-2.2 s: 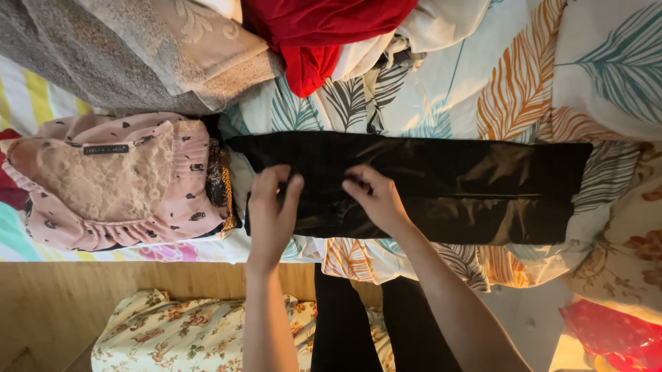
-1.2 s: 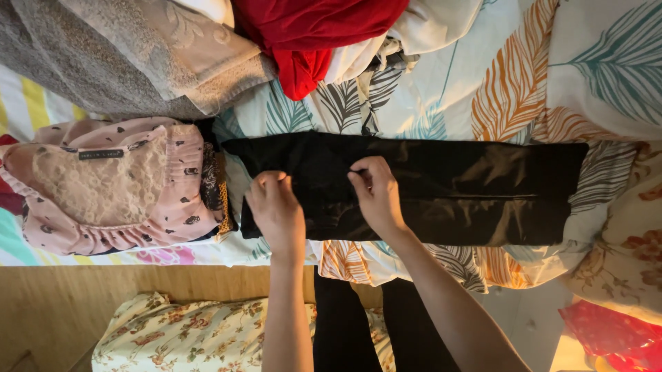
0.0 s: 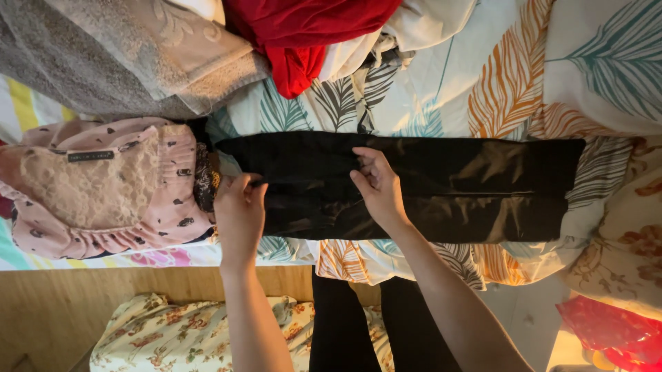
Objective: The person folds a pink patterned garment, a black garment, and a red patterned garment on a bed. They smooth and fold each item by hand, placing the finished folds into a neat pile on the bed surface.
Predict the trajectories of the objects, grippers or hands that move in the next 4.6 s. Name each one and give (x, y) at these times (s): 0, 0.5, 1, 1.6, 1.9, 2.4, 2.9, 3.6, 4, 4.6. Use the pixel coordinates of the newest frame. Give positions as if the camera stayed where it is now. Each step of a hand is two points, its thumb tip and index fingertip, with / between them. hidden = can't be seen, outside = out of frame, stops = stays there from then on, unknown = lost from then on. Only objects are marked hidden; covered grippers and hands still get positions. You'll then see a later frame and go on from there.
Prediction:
black garment: (403, 187) (411, 186) (409, 189) (400, 212) (400, 212) (395, 216) (370, 208) (316, 183) (307, 199) (423, 209)
left hand: (264, 187)/(257, 177) (284, 162)/(273, 166) (304, 200)/(300, 191) (348, 210)/(327, 186) (487, 268)/(482, 242) (520, 266)/(532, 238) (431, 257)/(418, 238) (293, 209)/(270, 190) (353, 198)/(344, 170) (409, 139)/(404, 116)
right hand: (352, 172)/(356, 151) (363, 167)/(365, 158) (356, 201)/(359, 195) (444, 224)/(454, 195) (527, 218)/(538, 202) (545, 200)/(552, 198) (470, 181)/(482, 171) (319, 215)/(318, 181) (368, 228)/(405, 206) (472, 257)/(481, 248)

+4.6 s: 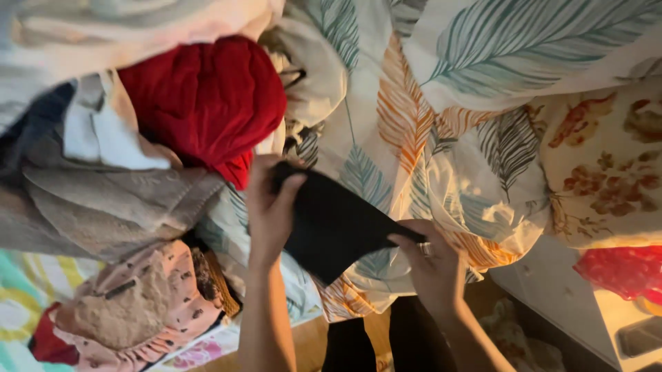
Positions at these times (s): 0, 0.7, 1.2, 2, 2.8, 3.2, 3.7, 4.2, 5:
black garment: (336, 224) (364, 195) (363, 201) (353, 218) (102, 317) (64, 333) stops
red patterned garment: (207, 101) (207, 101) (207, 101) (207, 101) (207, 101) (207, 101) (207, 101) (207, 101) (268, 232)
left hand: (305, 182)/(291, 171) (318, 266)/(317, 254) (329, 191)/(316, 187) (304, 235)/(307, 235) (73, 371)/outside (109, 333)/(88, 326) (117, 322)/(94, 317) (168, 292)/(150, 282) outside
right hand: (397, 241)/(402, 230) (397, 272)/(391, 261) (389, 211)/(400, 202) (413, 238)/(404, 233) (167, 320)/(180, 316) (134, 331)/(109, 307) (197, 227)/(186, 218) (199, 166)/(191, 162) outside

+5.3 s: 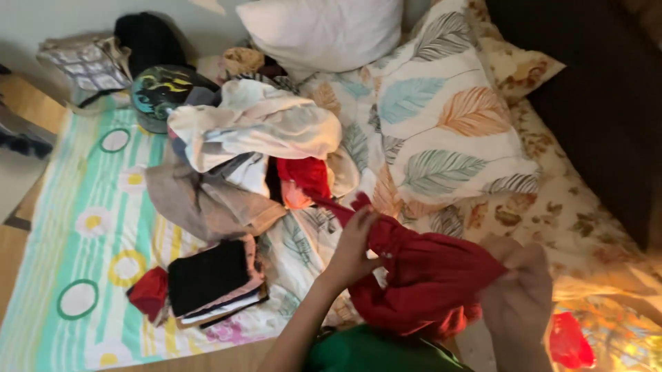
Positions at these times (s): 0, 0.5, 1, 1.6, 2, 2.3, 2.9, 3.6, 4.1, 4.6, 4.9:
red patterned garment: (424, 277) (417, 228) (388, 242) (377, 205) (378, 202) (390, 203) (388, 219) (385, 219) (372, 224) (394, 215) (398, 209)
left hand: (386, 256)/(380, 215) (417, 216)/(422, 193) (416, 218)/(413, 208) (358, 174)/(354, 170) (428, 223)/(409, 217) (404, 201)/(402, 190) (348, 207)/(352, 185) (339, 203)/(344, 180) (363, 181)/(386, 184) (406, 209)/(399, 186) (372, 188)/(368, 179)
right hand: (504, 277)/(507, 277) (465, 225)/(491, 196) (429, 226)/(428, 196) (429, 170)/(424, 172) (413, 164)/(408, 170) (430, 171)/(427, 163) (446, 179)/(440, 168) (445, 184)/(433, 177) (391, 221)/(390, 202) (423, 186)/(415, 175) (439, 180)/(436, 169)

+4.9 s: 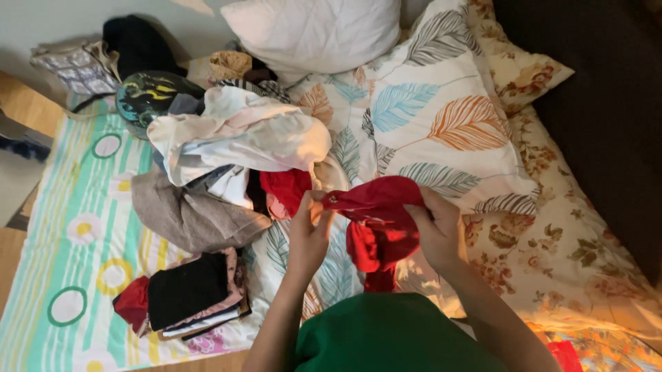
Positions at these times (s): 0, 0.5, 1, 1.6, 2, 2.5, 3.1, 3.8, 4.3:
red patterned garment: (380, 222) (380, 225) (350, 234) (346, 235) (375, 227) (385, 231) (337, 238) (356, 217) (424, 214)
left hand: (335, 210)/(330, 200) (331, 223)/(334, 200) (339, 204)/(354, 205) (303, 197)/(321, 207) (329, 205)/(310, 200) (350, 207)/(354, 216) (293, 206)/(312, 210) (303, 197)/(319, 206) (338, 226)/(338, 223)
right hand: (406, 204)/(403, 191) (416, 202)/(410, 195) (369, 229)/(370, 218) (385, 219)/(378, 203) (415, 190)/(418, 171) (438, 199)/(446, 182) (364, 234)/(361, 225) (389, 210)/(389, 178) (486, 173)/(490, 176)

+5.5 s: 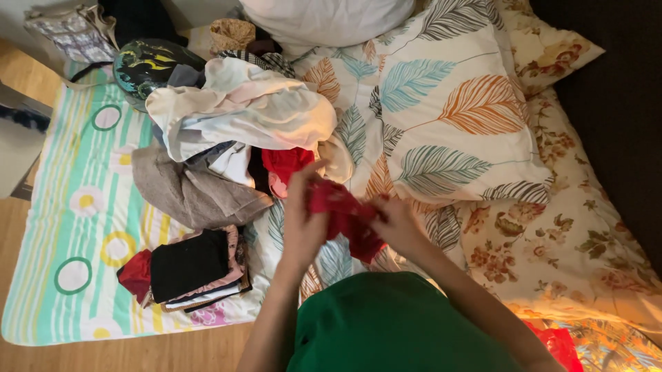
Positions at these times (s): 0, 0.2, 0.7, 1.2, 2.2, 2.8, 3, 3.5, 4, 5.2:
red patterned garment: (346, 217) (339, 209) (345, 206) (322, 217) (321, 197) (335, 185) (344, 170) (334, 182) (396, 199) (347, 247)
left hand: (323, 199)/(321, 165) (297, 192)/(292, 154) (286, 201)/(282, 169) (283, 194)/(292, 184) (308, 239)/(298, 240) (286, 222)/(286, 223) (271, 197)/(274, 194) (312, 176)/(314, 177) (357, 168)/(355, 167) (301, 163)/(314, 157)
right hand: (365, 220)/(362, 207) (385, 201)/(378, 188) (405, 168)/(416, 181) (362, 223)/(366, 204) (368, 227)/(376, 222) (415, 207)/(411, 205) (429, 195)/(420, 199) (367, 252)/(363, 247) (440, 218)/(432, 215) (468, 281)/(463, 271)

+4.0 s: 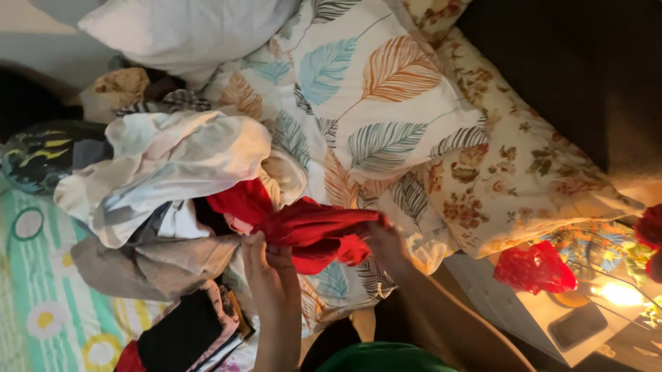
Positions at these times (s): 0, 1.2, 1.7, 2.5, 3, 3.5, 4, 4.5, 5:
red patterned garment: (319, 234) (279, 317) (272, 328) outside outside (256, 335) (299, 341) (335, 337) (333, 348)
left hand: (260, 238)/(258, 238) (200, 263)/(210, 253) (222, 295)/(218, 288) (230, 338)/(243, 327) (199, 296)/(212, 284) (226, 292)/(238, 289) (273, 279)/(273, 273) (297, 277)/(308, 279) (323, 310)/(334, 295)
right hand: (371, 224)/(365, 222) (393, 299)/(390, 288) (397, 342)/(401, 324) outside outside outside/(312, 367) (346, 342)/(339, 328) outside/(359, 354) outside/(363, 370)

